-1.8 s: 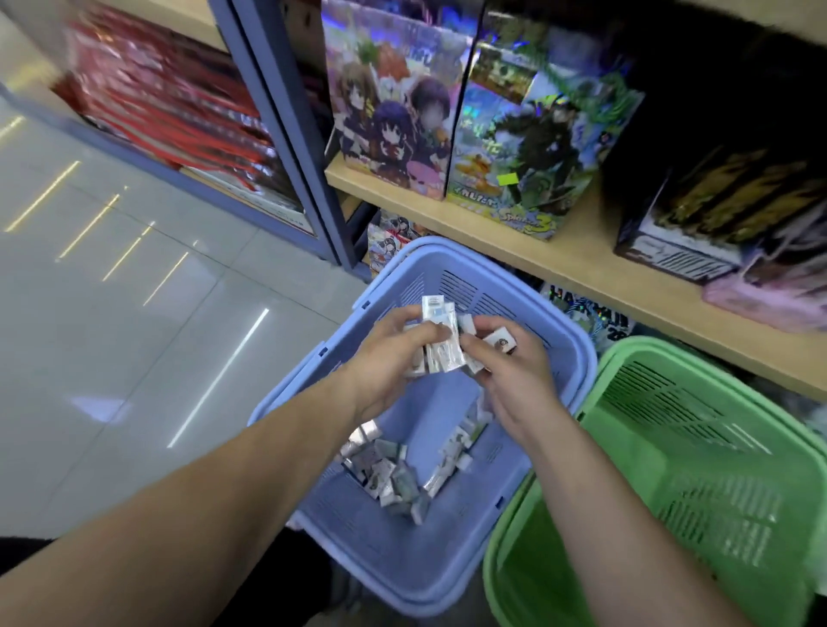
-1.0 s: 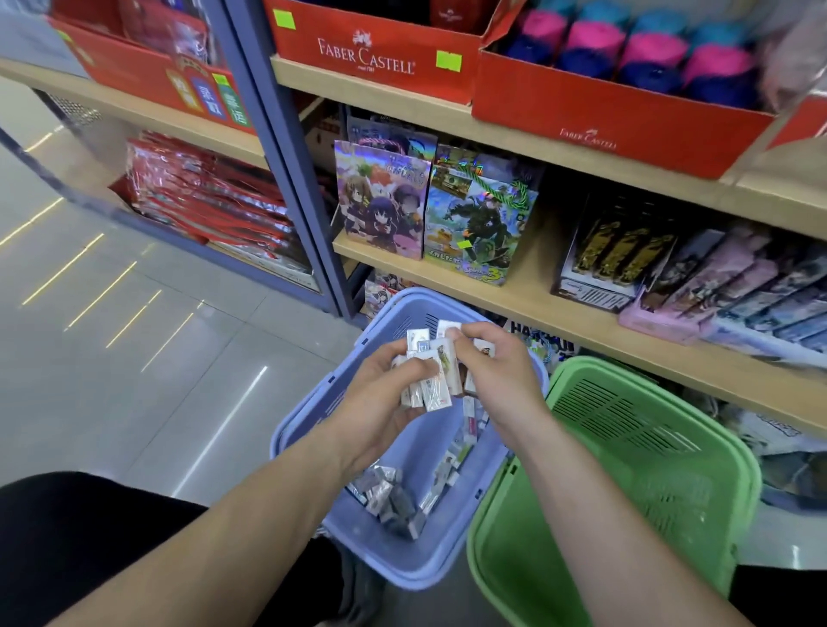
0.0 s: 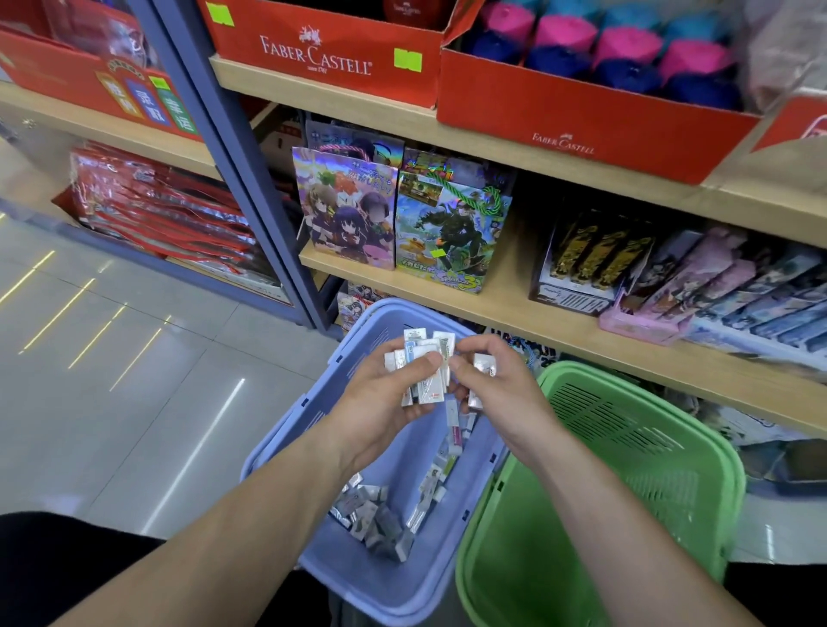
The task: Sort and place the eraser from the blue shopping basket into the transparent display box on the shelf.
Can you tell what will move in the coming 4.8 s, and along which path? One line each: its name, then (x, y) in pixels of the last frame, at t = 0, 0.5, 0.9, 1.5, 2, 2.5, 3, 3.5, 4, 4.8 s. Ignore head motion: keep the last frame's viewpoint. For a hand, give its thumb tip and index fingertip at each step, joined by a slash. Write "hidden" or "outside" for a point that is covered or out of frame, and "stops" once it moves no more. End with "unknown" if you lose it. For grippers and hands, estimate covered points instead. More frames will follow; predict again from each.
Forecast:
bunch of small white erasers: (421, 367) (539, 328) outside outside outside outside outside outside outside outside
white eraser with dark picture: (482, 375) (694, 331) outside outside outside stops
white eraser with small picture: hidden hidden hidden hidden hidden outside (817, 102) hidden hidden hidden
left hand: (438, 361)/(431, 347) (566, 332)/(545, 298) outside outside outside outside outside outside outside outside
right hand: (448, 362)/(454, 350) (654, 341)/(653, 308) outside outside outside outside (808, 97)/(813, 84) outside outside outside

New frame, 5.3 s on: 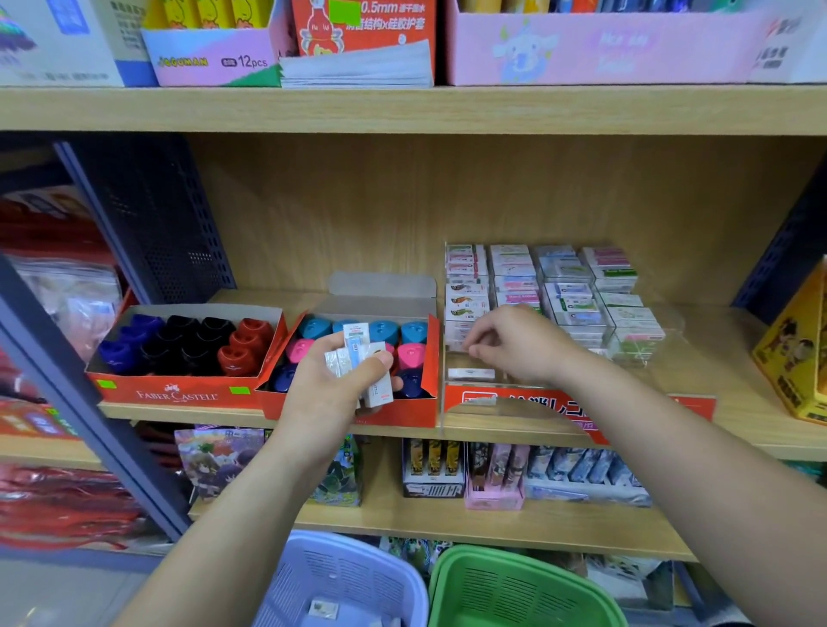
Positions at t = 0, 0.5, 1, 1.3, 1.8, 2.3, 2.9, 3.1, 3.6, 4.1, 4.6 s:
bunch of small white erasers: (360, 362) (358, 364) (369, 359) (388, 359) (365, 364) (356, 364) (359, 368) (380, 366) (394, 371) (428, 370) (406, 374)
white eraser with green picture: (465, 359) (464, 371) (470, 377) stops
white eraser with reddish picture: hidden hidden hidden (419, 372) (480, 341) (466, 358) (467, 364) stops
white eraser with green stripe: hidden hidden hidden hidden hidden hidden hidden hidden (472, 351) (490, 370) (516, 354)
left hand: (388, 353)/(373, 336) (385, 355)/(371, 338) (402, 351)/(383, 330) (422, 352)/(412, 337) (400, 358)/(384, 344) (385, 360)/(374, 343) (387, 363)/(371, 344) (410, 364)/(395, 344) (429, 362)/(417, 343) (475, 370)/(452, 347) (448, 383)/(430, 355)
right hand: (469, 350)/(459, 348) (469, 370)/(462, 365) (460, 332)/(453, 337) (419, 387)/(419, 362) (485, 332)/(482, 324) (468, 345)/(467, 348) (483, 336)/(464, 341) (459, 332)/(447, 330) (479, 331)/(465, 331) (491, 372)/(481, 352) (516, 345)/(500, 321)

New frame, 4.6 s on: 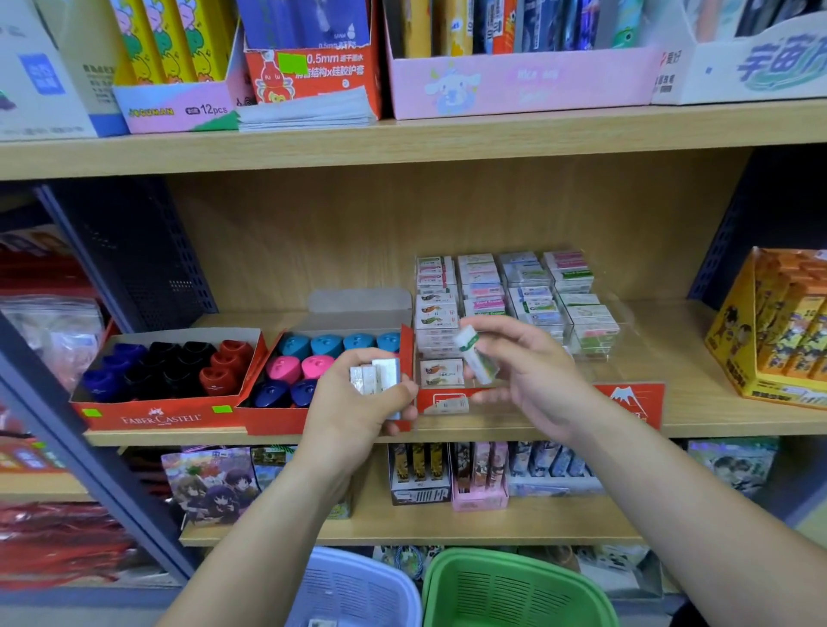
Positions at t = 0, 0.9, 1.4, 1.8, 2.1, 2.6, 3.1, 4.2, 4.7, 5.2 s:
bunch of small white erasers: (376, 380) (453, 345) (463, 343) (415, 345) (403, 357) (427, 372) (476, 337) hidden hidden hidden
white eraser with green stripe: (476, 354) (557, 337) hidden hidden hidden hidden (552, 340) stops
pale blue and white eraser: hidden hidden (477, 349) (475, 350) (466, 349) (499, 393) (607, 293) (596, 317) stops
white eraser with orange picture: hidden hidden hidden hidden hidden hidden hidden (505, 343) (526, 388) (498, 411)
white eraser with green picture: hidden hidden hidden hidden hidden hidden hidden (455, 351) (471, 395) (429, 414)
left hand: (414, 386)/(397, 361) (489, 347)/(467, 322) (498, 334)/(475, 321) (456, 331)/(456, 336) (444, 346)/(444, 350) (462, 366)/(451, 355) (497, 335)/(494, 319) (504, 360)/(491, 335) (526, 414)/(511, 381) (473, 407)/(463, 385)
right hand: (477, 346)/(461, 325) (561, 331)/(560, 328) (531, 335)/(520, 323) (485, 356)/(469, 342) (482, 344)/(472, 336) (498, 394)/(498, 366) (617, 289)/(620, 279) (525, 344)/(518, 326) (522, 392)/(517, 361) (508, 418)/(501, 399)

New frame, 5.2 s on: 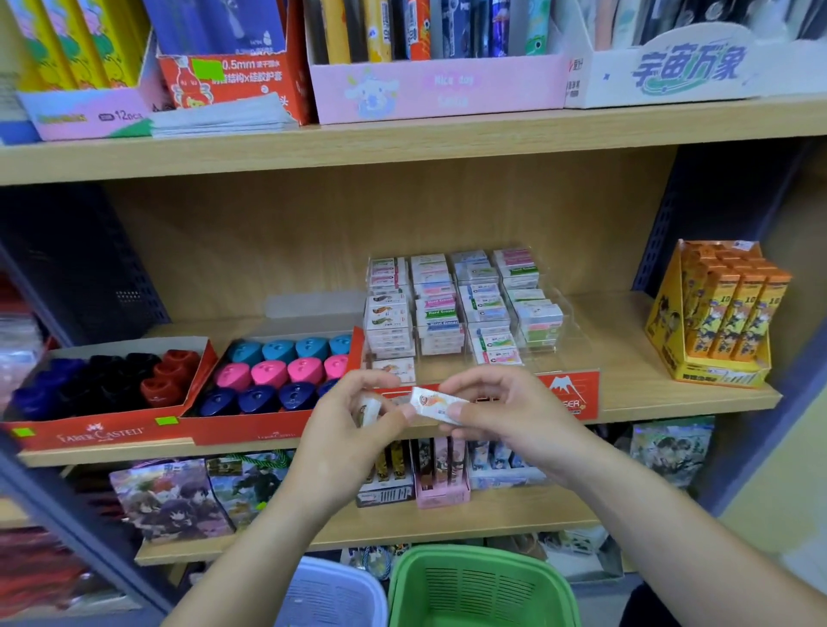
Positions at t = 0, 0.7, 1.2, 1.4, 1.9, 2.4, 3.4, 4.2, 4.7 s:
white eraser with orange picture: (438, 406) (389, 341) (382, 363) (374, 364) hidden hidden hidden hidden hidden
white eraser with green picture: (370, 412) (290, 382) (323, 382) (340, 375) (389, 359) (389, 372) hidden hidden hidden
left hand: (412, 403)/(402, 382) (311, 399)/(316, 359) (322, 368)/(323, 349) (331, 359)/(332, 340) (344, 375)/(350, 351) (348, 384)/(359, 359) outside outside outside
right hand: (448, 412)/(442, 394) (402, 335)/(395, 331) (397, 353)/(387, 364) (378, 346)/(365, 351) (397, 354)/(394, 346) (391, 355)/(390, 362) outside outside outside

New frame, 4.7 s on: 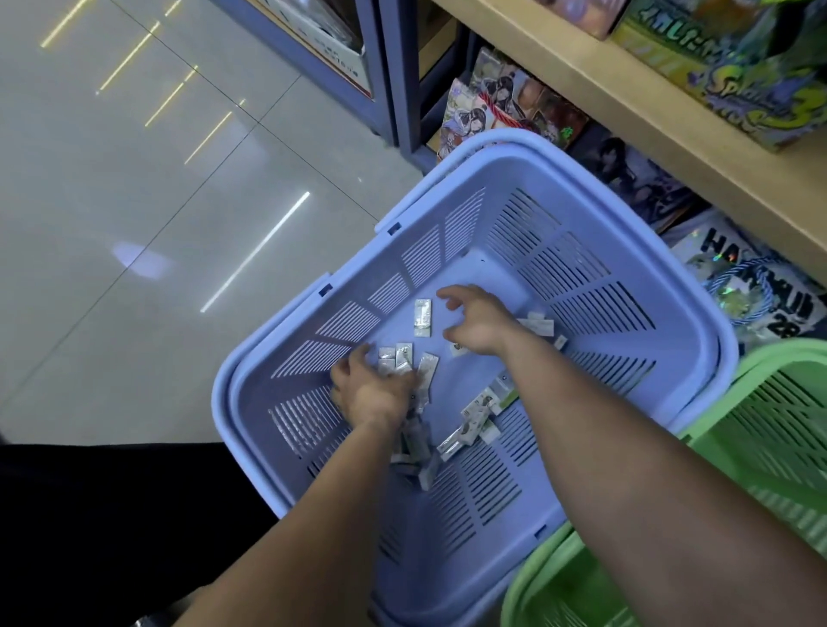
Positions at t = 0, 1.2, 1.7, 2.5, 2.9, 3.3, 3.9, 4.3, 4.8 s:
small white eraser: (459, 345) (463, 364) (452, 365) hidden hidden hidden hidden hidden hidden
bunch of white picture erasers: hidden (438, 368) (431, 355) (415, 326) (391, 349) (407, 335) (699, 286) hidden hidden
white eraser with green band: (423, 317) (423, 317) (423, 317) (410, 308) (405, 304) (415, 296) hidden hidden hidden
left hand: (415, 367)/(367, 346) (441, 379)/(431, 364) (436, 358)/(430, 353) (438, 322)/(429, 311) (420, 344)/(401, 338) (432, 340)/(423, 331) (787, 316)/(808, 274) unknown
right hand: (446, 330)/(441, 291) (468, 376)/(463, 359) (454, 370)/(454, 351) (437, 323)/(428, 311) (418, 321)/(423, 293) (436, 315)/(440, 294) outside unknown

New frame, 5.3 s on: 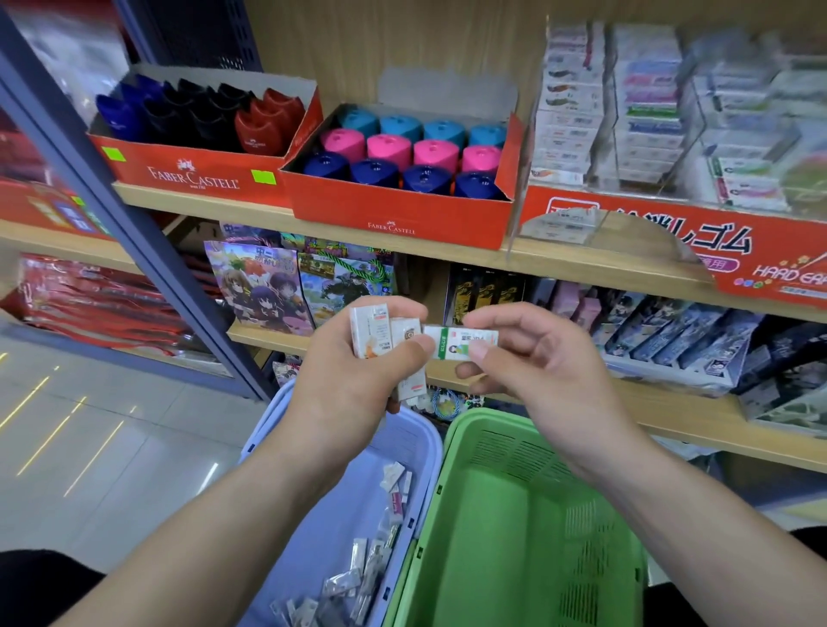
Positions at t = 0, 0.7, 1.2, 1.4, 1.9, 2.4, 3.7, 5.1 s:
bunch of white picture erasers: (386, 344) (489, 181) (644, 139) (666, 148) (680, 146) (515, 195) (447, 184) (433, 192)
white eraser with green band: (460, 344) (709, 152) (771, 186) (764, 198) hidden hidden hidden hidden
white eraser with brown picture: hidden hidden hidden hidden (733, 165) (708, 175) (557, 170) (557, 170)
white eraser with green picture: hidden hidden hidden hidden hidden hidden (480, 193) (581, 131)
left hand: (423, 337)/(424, 320) (542, 180)/(546, 147) (705, 141)/(671, 96) (734, 154)/(695, 118) (785, 140)/(712, 126) (559, 206)/(558, 180) (505, 198)/(478, 170) (468, 199)/(467, 180)
right hand: (469, 353)/(467, 325) (713, 177)/(750, 135) (801, 172)/(795, 170) (780, 183)/(762, 185) (715, 203)/(750, 134) (713, 185)/(723, 157) (587, 124)/(565, 161) (608, 131)/(600, 106)

